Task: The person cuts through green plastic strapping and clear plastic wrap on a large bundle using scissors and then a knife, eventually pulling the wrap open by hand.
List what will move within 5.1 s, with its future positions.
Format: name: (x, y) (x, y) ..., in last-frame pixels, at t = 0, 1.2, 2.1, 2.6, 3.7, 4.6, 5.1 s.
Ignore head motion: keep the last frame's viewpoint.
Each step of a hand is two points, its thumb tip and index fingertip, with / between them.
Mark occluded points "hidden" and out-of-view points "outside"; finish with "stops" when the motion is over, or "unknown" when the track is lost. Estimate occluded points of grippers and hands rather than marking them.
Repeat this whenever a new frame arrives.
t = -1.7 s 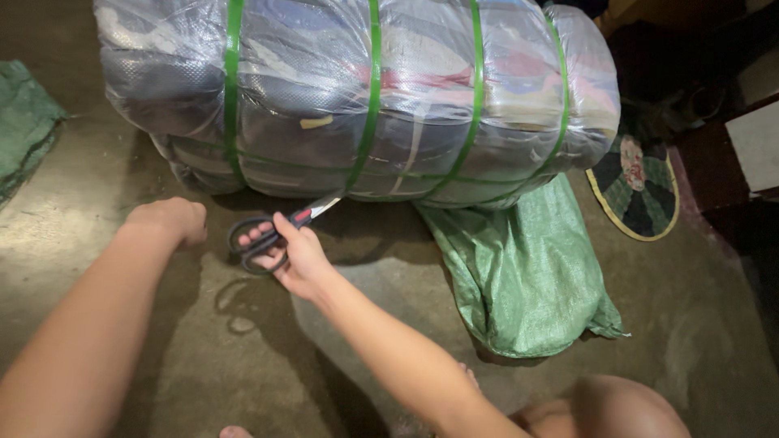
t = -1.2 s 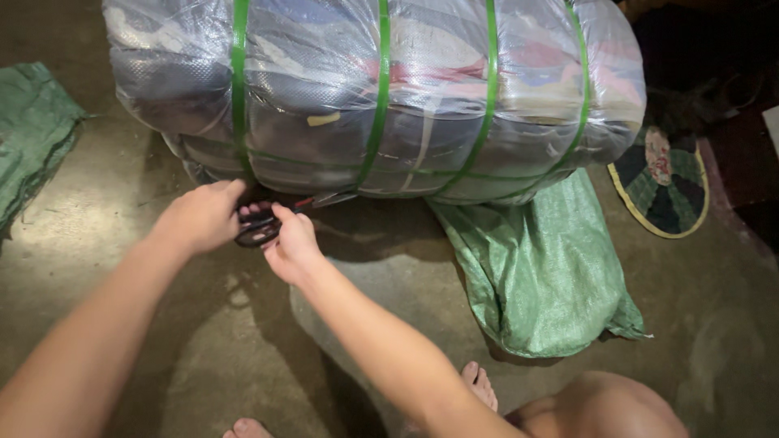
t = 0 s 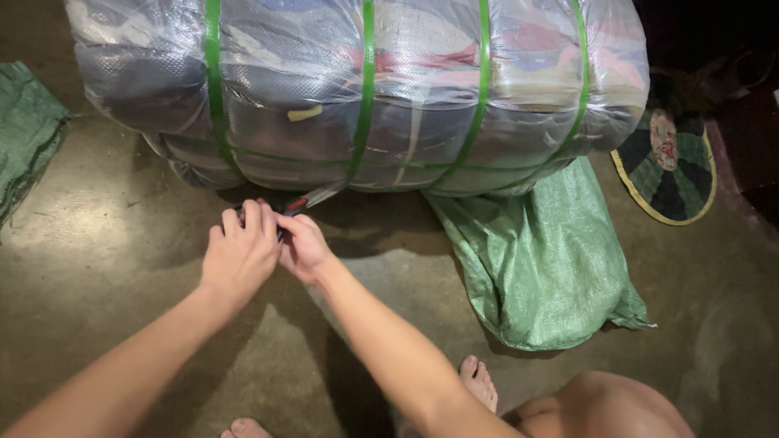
black and red scissors: (292, 209) (298, 218) (298, 203) (297, 212) (293, 242) (315, 218) (331, 226)
left hand: (268, 239)/(258, 204) (294, 225)/(267, 244) (291, 227)/(257, 221) (297, 236)/(265, 230) (275, 267)/(265, 253) (262, 259)/(286, 206) (286, 260)/(302, 226)
right hand: (278, 213)/(260, 214) (329, 221)/(313, 222) (325, 185)/(308, 190) (321, 186)/(317, 211) (352, 231)/(342, 200) (348, 242)/(353, 171) (270, 254)/(277, 224)

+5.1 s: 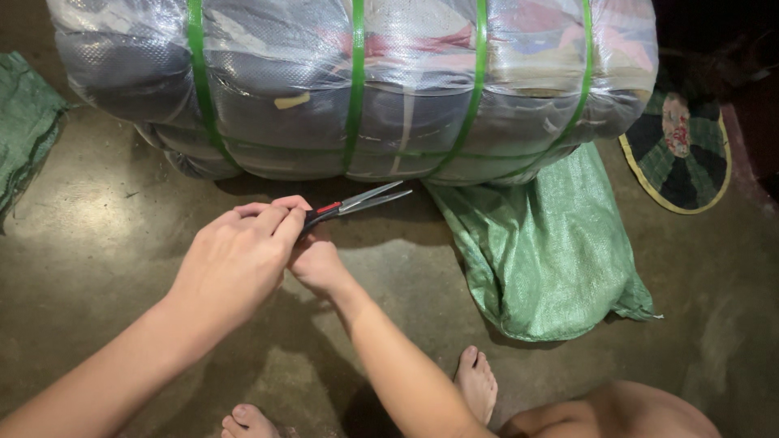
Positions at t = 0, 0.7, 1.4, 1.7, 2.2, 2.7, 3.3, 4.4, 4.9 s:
black and red scissors: (324, 213) (303, 213) (282, 192) (290, 189) (291, 186) (287, 179) (288, 236) (251, 266) (227, 261)
left hand: (275, 248)/(292, 213) (268, 246)/(271, 225) (255, 222)/(264, 196) (258, 231)/(264, 192) (261, 222)/(265, 186) (262, 215)/(263, 189) (253, 281)/(266, 236) (159, 404)/(140, 398) outside
right hand: (263, 242)/(270, 211) (285, 244)/(286, 210) (266, 219)/(259, 215) (272, 216)/(258, 204) (271, 215)/(259, 205) (268, 210)/(256, 193) (268, 270)/(258, 255) (256, 294)/(245, 284) (258, 279)/(248, 271)

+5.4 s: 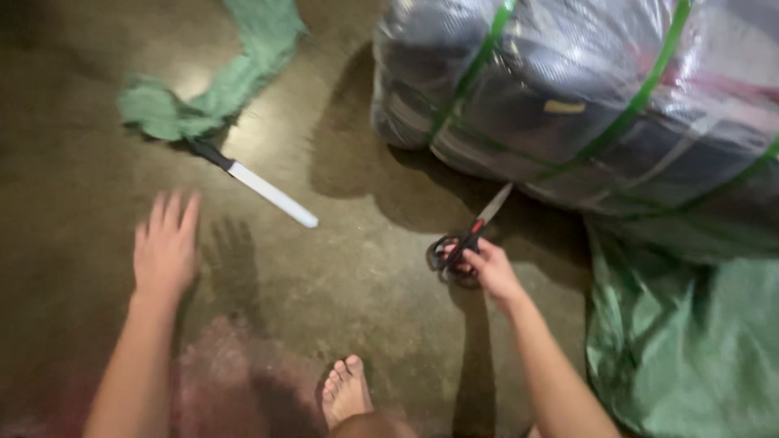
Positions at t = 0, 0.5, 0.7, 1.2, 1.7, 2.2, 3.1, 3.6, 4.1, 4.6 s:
black and red scissors: (473, 232) (478, 259) (445, 262) (350, 110) stops
serrated knife with black handle: (250, 180) (252, 185) (246, 204) (233, 170) (464, 229) (437, 188) (420, 200) (420, 201) (411, 182) (416, 179)
left hand: (185, 241)/(191, 198) (228, 199)/(225, 175) (213, 219)/(213, 194) (210, 198)/(205, 186) (439, 235)/(425, 206) (411, 197)/(394, 180) (397, 208)/(384, 199) (403, 210)/(393, 200) (393, 184)/(384, 175) (397, 182)/(385, 171)
right hand: (463, 251)/(452, 241) (457, 281)/(447, 276) (424, 269)/(417, 276) (368, 225)/(364, 217) (486, 254)/(475, 246) (513, 210)/(505, 208) (489, 235)/(480, 227) (497, 208)/(489, 200) stops

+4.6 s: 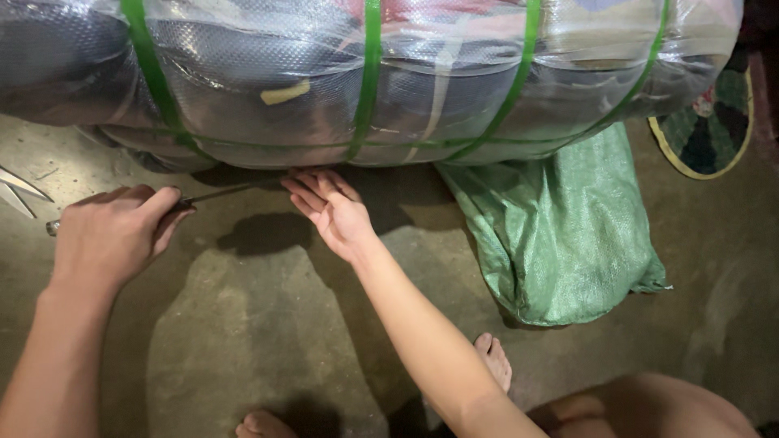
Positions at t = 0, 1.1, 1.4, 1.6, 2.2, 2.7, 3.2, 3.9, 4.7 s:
serrated knife with black handle: (207, 196) (185, 241) (88, 196) outside hidden hidden hidden hidden outside
plastic-wrapped clothes bundle with green straps: (370, 49) (370, 49) (370, 49) (370, 49) outside outside outside outside outside
left hand: (186, 210)/(162, 206) (146, 273)/(125, 254) (108, 207)/(103, 187) (11, 77)/(46, 96) outside outside outside outside outside
right hand: (326, 175)/(313, 173) (299, 197)/(285, 198) (389, 150)/(369, 147) outside outside outside outside outside outside

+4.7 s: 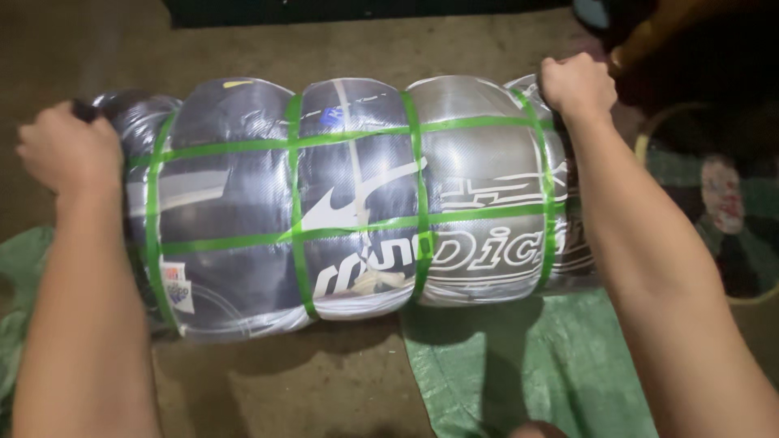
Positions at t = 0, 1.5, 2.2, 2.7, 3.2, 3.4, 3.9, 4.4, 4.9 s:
serrated knife with black handle: (83, 112) (244, 270) (272, 222) (198, 298) (184, 308) (188, 295) (194, 296) (199, 298) (214, 297)
left hand: (93, 121)/(78, 115) (219, 311)/(221, 314) (238, 270)/(247, 280) (157, 330)/(171, 336) (142, 340)/(151, 354) (147, 322)/(154, 338) (154, 324)/(162, 332) (165, 319)/(166, 332) (182, 319)/(191, 338)
right hand: (552, 66)/(562, 71) (350, 193)/(368, 150) (357, 199)/(380, 158) (353, 198)/(373, 155) stops

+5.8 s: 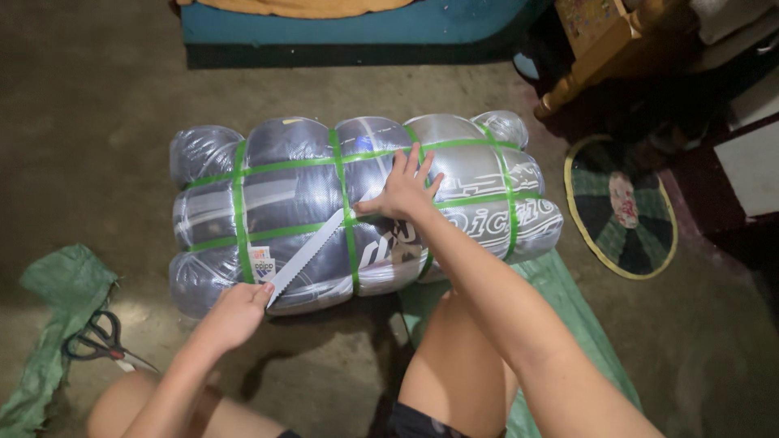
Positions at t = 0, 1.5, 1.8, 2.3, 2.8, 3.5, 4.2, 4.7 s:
serrated knife with black handle: (288, 271) (305, 270) (314, 274) (317, 274) (318, 271) (318, 274) (313, 280) (319, 296)
left hand: (271, 283)/(266, 303) (291, 284)/(278, 337) (299, 293)/(293, 329) (300, 293)/(295, 323) (303, 292)/(296, 321) (306, 290)/(307, 336) (318, 297)/(339, 317) (316, 322)/(325, 323)
right hand: (357, 213)/(403, 150) (359, 203)/(399, 146) (358, 207)/(399, 150) (360, 206)/(397, 152) (356, 199)/(397, 149) (357, 206)/(396, 148) (452, 181)/(450, 146) (393, 229)/(387, 211)

